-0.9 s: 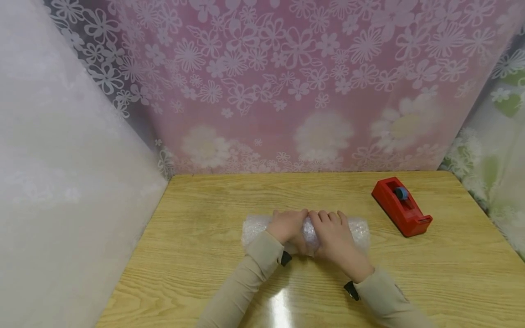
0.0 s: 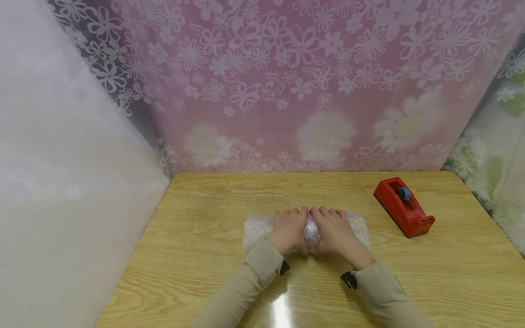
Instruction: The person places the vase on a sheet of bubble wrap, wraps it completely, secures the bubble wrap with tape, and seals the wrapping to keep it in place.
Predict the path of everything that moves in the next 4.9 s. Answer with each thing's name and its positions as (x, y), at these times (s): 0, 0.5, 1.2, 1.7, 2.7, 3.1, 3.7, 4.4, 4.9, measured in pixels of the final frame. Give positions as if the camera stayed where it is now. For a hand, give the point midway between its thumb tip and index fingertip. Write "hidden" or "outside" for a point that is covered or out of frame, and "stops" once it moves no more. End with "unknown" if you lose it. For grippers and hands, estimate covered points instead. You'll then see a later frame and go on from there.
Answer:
left hand: (312, 233) (314, 230) (315, 229) (316, 232) (315, 230) (315, 228) (315, 229) (319, 231) (319, 222)

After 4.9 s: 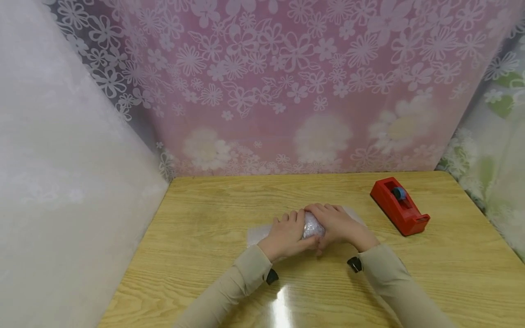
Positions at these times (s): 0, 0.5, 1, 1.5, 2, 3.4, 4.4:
right hand: (314, 231) (313, 231) (316, 228) (316, 228) (318, 225) (319, 220) (405, 184)

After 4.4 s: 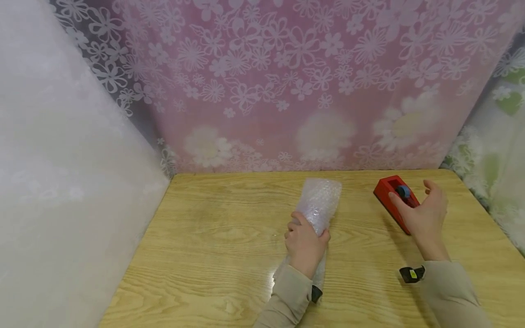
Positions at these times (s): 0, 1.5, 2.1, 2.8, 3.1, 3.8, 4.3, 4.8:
right hand: (411, 186) (410, 209) (406, 210) (406, 216) (411, 215) stops

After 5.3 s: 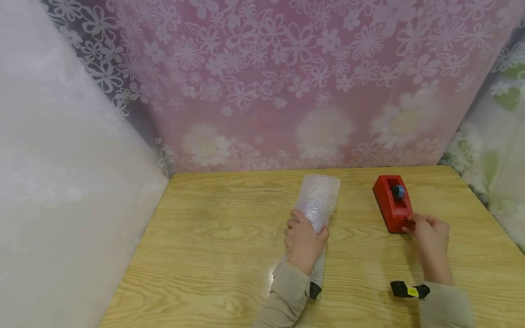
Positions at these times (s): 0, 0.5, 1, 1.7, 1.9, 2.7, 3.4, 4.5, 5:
strip of clear tape: hidden (411, 222) (410, 222) (409, 223) (409, 223) (407, 230) (407, 233) (342, 222) (334, 222)
right hand: (412, 215) (415, 227) (416, 222) (415, 225) (415, 226) (417, 231) (415, 233) (348, 225) (343, 224)

